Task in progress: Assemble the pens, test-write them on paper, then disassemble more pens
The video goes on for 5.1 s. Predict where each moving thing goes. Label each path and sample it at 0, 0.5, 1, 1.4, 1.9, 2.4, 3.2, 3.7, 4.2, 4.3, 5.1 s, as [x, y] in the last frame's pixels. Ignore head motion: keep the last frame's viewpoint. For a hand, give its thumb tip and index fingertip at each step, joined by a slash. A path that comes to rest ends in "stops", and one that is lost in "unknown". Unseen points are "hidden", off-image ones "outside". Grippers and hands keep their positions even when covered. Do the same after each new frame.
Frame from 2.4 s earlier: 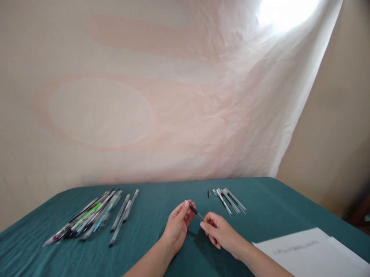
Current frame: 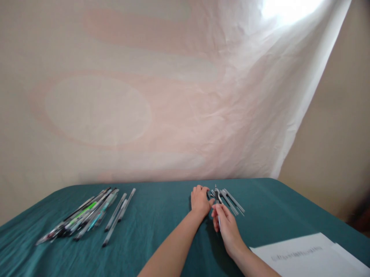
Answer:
clear pen with black grip: [219, 211] [218, 210] [218, 211] [218, 211] [219, 211] [218, 210] [201, 219] [200, 217] [204, 218] [204, 218] [228, 204]
ink refill with clear end: hidden hidden hidden hidden hidden hidden [191, 206] [173, 198] [190, 209] [190, 209] [220, 205]
left hand: [213, 200]/[209, 192] [215, 197]/[213, 198] [210, 197]/[209, 198] [210, 198]/[207, 196] [211, 198]/[207, 195] [212, 194]/[209, 195] [189, 198]/[190, 198] [162, 189]/[164, 191] [184, 197]/[185, 199] [183, 197]/[184, 199] [186, 199]/[187, 201]
right hand: [218, 206]/[214, 213] [217, 206]/[213, 211] [218, 205]/[214, 211] [218, 205]/[214, 212] [219, 205]/[214, 210] [217, 206]/[212, 210] [201, 219]/[199, 223] [202, 222]/[200, 221] [199, 223]/[201, 228] [201, 221]/[202, 224] [228, 206]/[230, 212]

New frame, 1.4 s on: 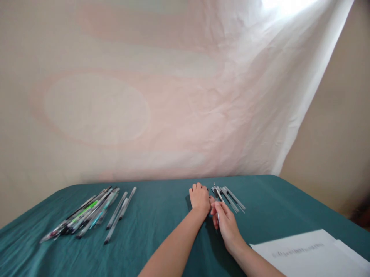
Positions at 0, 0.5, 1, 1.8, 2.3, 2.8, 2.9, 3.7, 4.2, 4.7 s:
clear pen with black grip: [217, 209] [218, 208] [217, 208] [200, 216] [200, 215] [203, 215] [204, 215] [228, 202] [224, 204] [226, 200]
ink refill with clear end: hidden hidden hidden [190, 203] [172, 196] [189, 206] [190, 207] [219, 202] [216, 202] [215, 205]
left hand: [210, 195]/[207, 194] [211, 195]/[207, 192] [211, 191]/[209, 192] [188, 196]/[190, 196] [162, 187]/[163, 189] [183, 195]/[185, 197] [182, 194]/[184, 197] [186, 197]/[187, 199] stops
right hand: [217, 203]/[213, 209] [218, 203]/[213, 207] [217, 203]/[212, 207] [201, 216]/[199, 220] [202, 219]/[200, 219] [199, 220]/[201, 225] [200, 219]/[201, 222] [227, 203]/[230, 209] [224, 207]/[227, 215] [227, 199]/[223, 200]

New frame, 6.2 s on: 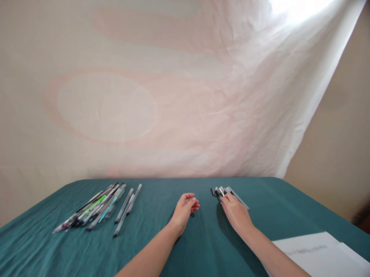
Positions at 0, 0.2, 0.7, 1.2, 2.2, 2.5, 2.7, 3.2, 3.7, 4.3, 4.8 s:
frosted white pen: [124, 216] [124, 216] [124, 216] [129, 214] [138, 209] [174, 207] [190, 217] [194, 225] [198, 234] stops
translucent pen cap: [132, 198] [132, 198] [132, 198] [135, 195] [142, 189] [174, 183] [192, 194] [201, 204] [208, 211] stops
left hand: [196, 198]/[194, 196] [196, 198]/[194, 196] [184, 193]/[187, 193] [138, 195]/[137, 192] [144, 191]/[140, 197] [176, 186]/[178, 190] [194, 196]/[196, 201] [200, 205]/[204, 210] [208, 211]/[210, 220] [210, 210]/[211, 221] [210, 208]/[211, 220]
right hand: [224, 203]/[222, 203] [223, 203]/[220, 203] [211, 218]/[208, 220] [212, 218]/[207, 220] [212, 217]/[208, 219] [212, 217]/[207, 219] [212, 217]/[208, 218] [212, 217]/[207, 219] [213, 208]/[208, 218] stops

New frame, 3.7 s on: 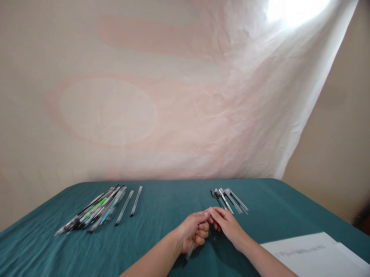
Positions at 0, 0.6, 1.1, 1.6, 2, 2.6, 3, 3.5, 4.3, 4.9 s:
frosted white pen: [197, 235] [197, 235] [197, 234] [199, 238] [198, 240] [198, 239] [199, 232] [198, 213] [197, 202] [195, 202]
translucent pen cap: [208, 212] [208, 212] [209, 210] [213, 204] [207, 194] stops
left hand: [208, 212]/[209, 221] [209, 211]/[210, 222] [209, 209]/[210, 221] [210, 212]/[211, 224] [207, 217]/[207, 220] [206, 215]/[207, 219] [200, 206]/[203, 209] [190, 198]/[190, 196] [194, 200]/[193, 198] [193, 200]/[191, 202]
right hand: [212, 209]/[208, 219] [212, 210]/[209, 221] [213, 209]/[209, 219] [216, 200]/[212, 204] [205, 190]/[207, 193] [207, 185]/[208, 187] [206, 197]/[205, 208] [202, 221]/[204, 233] [211, 206]/[210, 219] [211, 208]/[208, 216]

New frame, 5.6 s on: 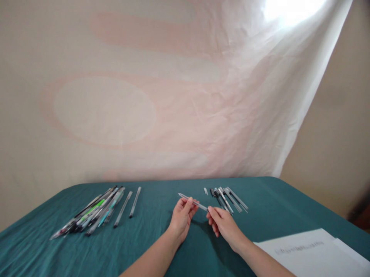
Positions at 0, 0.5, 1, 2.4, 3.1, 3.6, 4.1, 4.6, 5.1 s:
frosted white pen: [195, 202] [194, 202] [194, 202] [195, 203] [194, 203] [193, 202] [192, 203] [192, 204] [183, 203]
thin dark ink refill: hidden hidden hidden hidden hidden hidden [205, 211] [204, 220] [218, 206]
left hand: [192, 199]/[190, 202] [191, 199]/[190, 202] [191, 199]/[190, 202] [191, 200]/[190, 199] [191, 200]/[190, 203] [189, 199]/[189, 201] [189, 199]/[189, 200] [189, 198]/[190, 199] [181, 196]/[184, 199]
right hand: [210, 207]/[208, 218] [210, 208]/[207, 216] [211, 206]/[206, 216] [208, 210]/[207, 214] [207, 212]/[207, 215] [209, 213]/[208, 216] [215, 210]/[211, 211] [216, 231]/[218, 233] [236, 222]/[239, 225]

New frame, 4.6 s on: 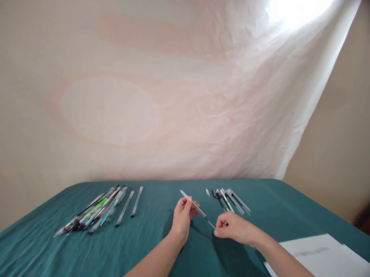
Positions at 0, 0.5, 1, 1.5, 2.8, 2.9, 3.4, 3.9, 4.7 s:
frosted white pen: [194, 205] [185, 204] [188, 206] [189, 206] [188, 207] [188, 207] [188, 206] [195, 210] [210, 203]
thin dark ink refill: [208, 222] [221, 208] [217, 202] [215, 208] [215, 208] [215, 208] [215, 208] hidden hidden
left hand: [191, 199]/[192, 200] [183, 196]/[186, 200] [187, 197]/[190, 201] [187, 197]/[190, 202] [185, 197]/[190, 202] [185, 197]/[190, 202] [185, 197]/[190, 202] [192, 199]/[197, 203] [194, 201]/[196, 203]
right hand: [218, 233]/[220, 235] [239, 224]/[241, 227] [228, 212]/[228, 214] [220, 216]/[225, 217] [211, 195]/[204, 193] [211, 195]/[204, 192] [211, 197]/[205, 192] [199, 211]/[197, 214] [211, 205]/[212, 206]

